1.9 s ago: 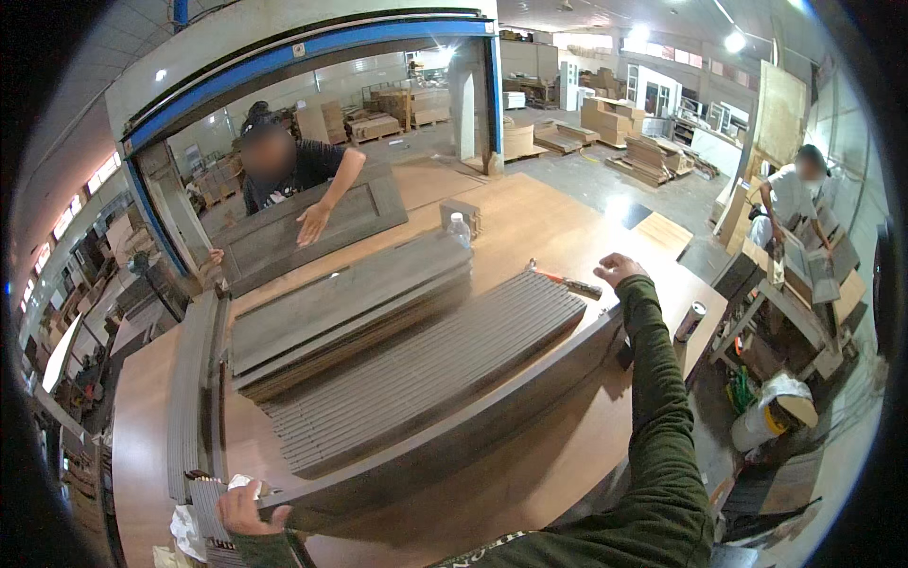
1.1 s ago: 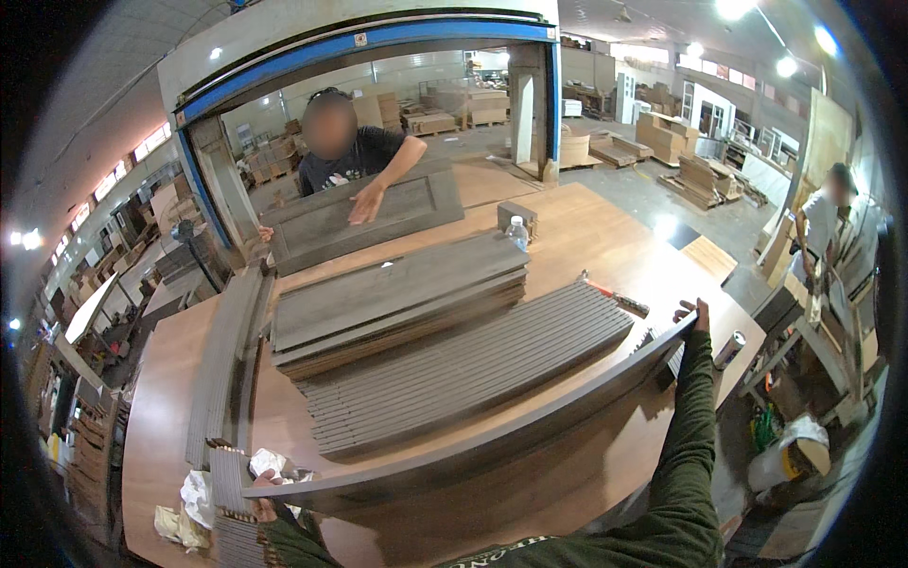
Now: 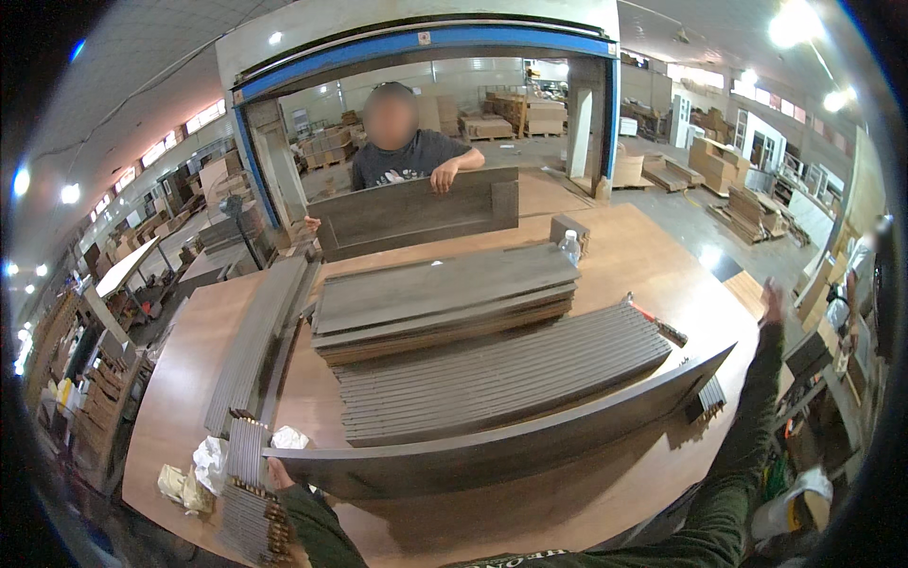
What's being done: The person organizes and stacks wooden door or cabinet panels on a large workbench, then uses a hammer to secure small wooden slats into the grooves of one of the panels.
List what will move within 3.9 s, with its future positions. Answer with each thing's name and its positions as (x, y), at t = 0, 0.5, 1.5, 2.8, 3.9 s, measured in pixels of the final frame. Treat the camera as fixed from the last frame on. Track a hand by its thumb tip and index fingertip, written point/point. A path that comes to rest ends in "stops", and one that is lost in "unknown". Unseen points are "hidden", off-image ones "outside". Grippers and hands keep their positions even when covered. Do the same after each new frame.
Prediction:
gray shaker cabinet door panel: (514, 446) (479, 461) (488, 458) (461, 462) (483, 454)
left hand: (261, 465)/(272, 452) (238, 479)/(249, 464) (274, 476)/(257, 464) (329, 478)/(310, 464) (271, 355)/(240, 310)
right hand: (771, 286)/(767, 278) (664, 327)/(671, 324) (619, 357)/(628, 351) (344, 484)/(359, 460) (335, 469)/(342, 445)

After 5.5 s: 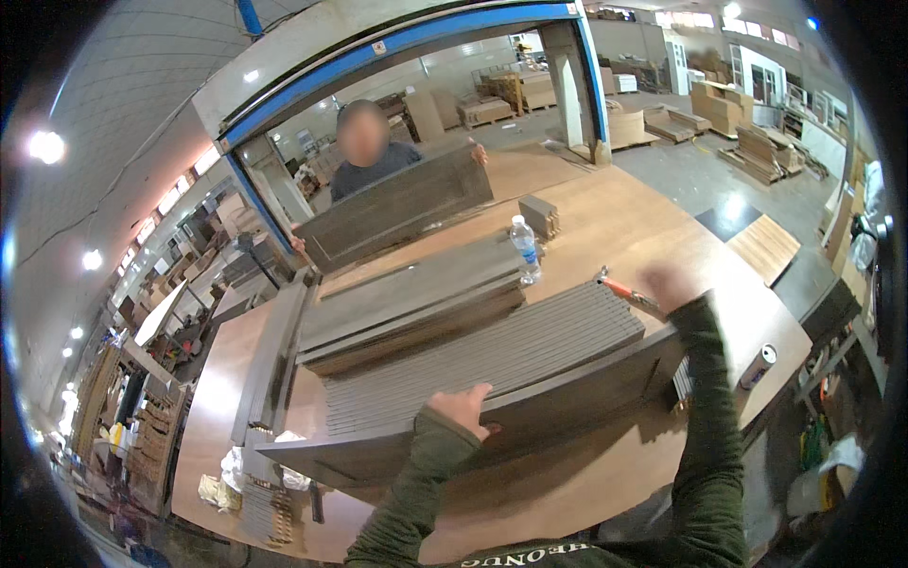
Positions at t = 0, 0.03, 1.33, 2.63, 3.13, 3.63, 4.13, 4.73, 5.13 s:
gray shaker cabinet door panel: (504, 423) (504, 425) (507, 424) (515, 422) (518, 425) (521, 418) (519, 425) (520, 422) (530, 419)
left hand: (491, 428)/(480, 391) (490, 430)/(479, 393) (491, 427)/(467, 392) (514, 381)/(521, 344) (510, 390)/(520, 355) (508, 390)/(519, 353) (506, 361)/(510, 343) (493, 353)/(488, 349) (482, 356)/(487, 346)
right hand: (641, 269)/(650, 276) (631, 286)/(638, 294) (625, 306)/(633, 311) (493, 322)/(497, 333) (510, 328)/(511, 334) (508, 334)/(512, 342) (504, 324)/(517, 329) (512, 349)/(511, 335) (502, 363)/(508, 342)

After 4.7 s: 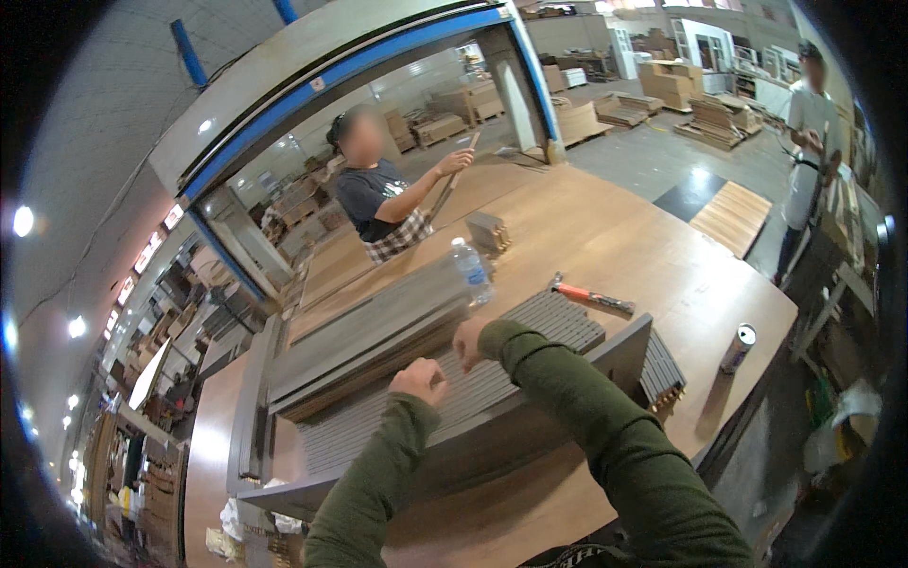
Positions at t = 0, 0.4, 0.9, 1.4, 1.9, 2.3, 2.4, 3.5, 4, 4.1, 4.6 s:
gray shaker cabinet door panel: (482, 447) (492, 444) (489, 444) (490, 445) (490, 450) (506, 449) (505, 450) (511, 449) (490, 454) (490, 452) (496, 448)
left hand: (441, 383)/(436, 380) (432, 387)/(436, 376) (440, 389)/(433, 352) (442, 389)/(433, 344) (440, 390)/(433, 365) (441, 396)/(435, 363) (445, 397)/(438, 365) (451, 402)/(446, 365) (437, 383)/(435, 362) (434, 381)/(436, 372) (468, 436)/(458, 402)
right hand: (464, 374)/(464, 360) (453, 392)/(460, 368) (434, 374)/(437, 356) (434, 368)/(442, 351) (429, 344)/(430, 357) (430, 332)/(428, 344) (428, 336)/(424, 344) (423, 340)/(421, 348) (432, 360)/(436, 361) (443, 374)/(449, 371) (479, 330)/(486, 317)

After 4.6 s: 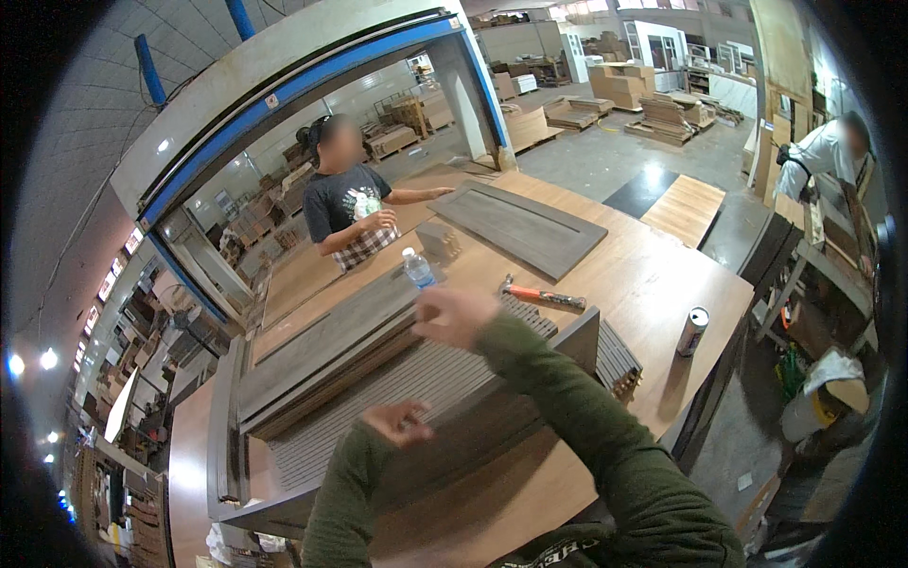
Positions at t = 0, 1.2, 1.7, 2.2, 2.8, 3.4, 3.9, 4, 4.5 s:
gray shaker cabinet door panel: (461, 443) (425, 454) (457, 530) (449, 551) (490, 523) (476, 463) (498, 496) (510, 488) (502, 487)
left hand: (433, 433)/(421, 402) (358, 482)/(341, 459) outside outside (401, 529)/(381, 501) (359, 524)/(340, 509) (367, 545)/(335, 530) (374, 547)/(345, 530) (438, 521)/(407, 498)
right hand: (433, 330)/(439, 318) (578, 451)/(582, 443) (573, 503)/(562, 490) (591, 531)/(584, 520) (578, 531)/(570, 523) (537, 510)/(524, 510) (633, 413)/(651, 390) (636, 388)/(644, 369) (580, 429)/(600, 396)

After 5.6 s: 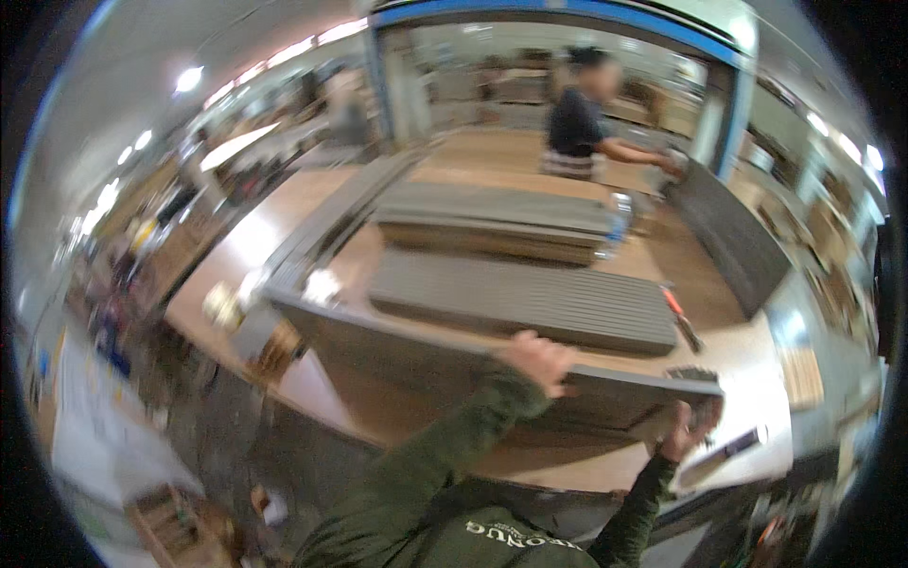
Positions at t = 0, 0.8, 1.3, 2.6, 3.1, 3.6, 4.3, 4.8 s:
gray shaker cabinet door panel: (475, 386) (384, 350) (380, 351) (414, 336) (414, 334) (413, 339) (431, 353) (478, 379)
left hand: (563, 386)/(556, 364) (314, 319)/(305, 297) (326, 328)/(314, 299) (300, 399)/(300, 404) (302, 361)/(302, 356) (350, 334)/(331, 307) (369, 399)/(355, 367) (337, 316)/(329, 279)
right hand: (668, 405)/(704, 391) (440, 356)/(451, 330) (441, 361)/(461, 335) (445, 329)/(477, 298) (444, 331)/(475, 299) (437, 336)/(470, 306) (431, 335)/(466, 320) (415, 339)/(446, 322)

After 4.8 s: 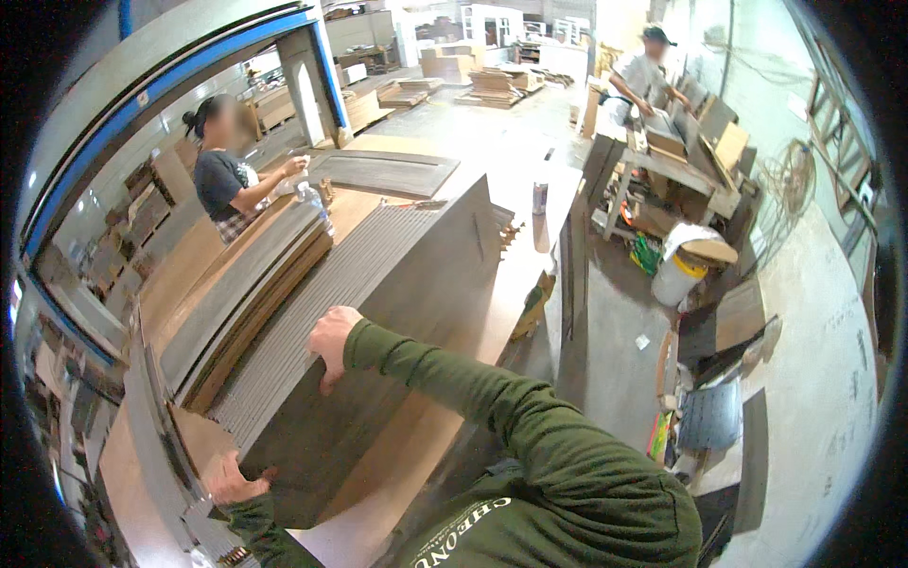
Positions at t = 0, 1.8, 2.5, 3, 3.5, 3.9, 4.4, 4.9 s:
gray shaker cabinet door panel: (390, 355) (492, 395) (615, 346) (623, 279) (613, 243) (609, 220) (600, 223) (612, 222)
left hand: (270, 468)/(228, 456) (296, 455)/(254, 439) (576, 324)/(563, 307) (626, 262)/(613, 246) (613, 228)/(608, 212) (596, 229)/(591, 215) (582, 226)/(575, 213) (602, 230)/(587, 213)
right hand: (329, 390)/(327, 355) (569, 392)/(558, 390) (653, 383)/(638, 385) (627, 324)/(615, 338) (603, 282)/(593, 285) (612, 236)/(605, 243) (637, 232)/(632, 241) (634, 236)/(630, 243)

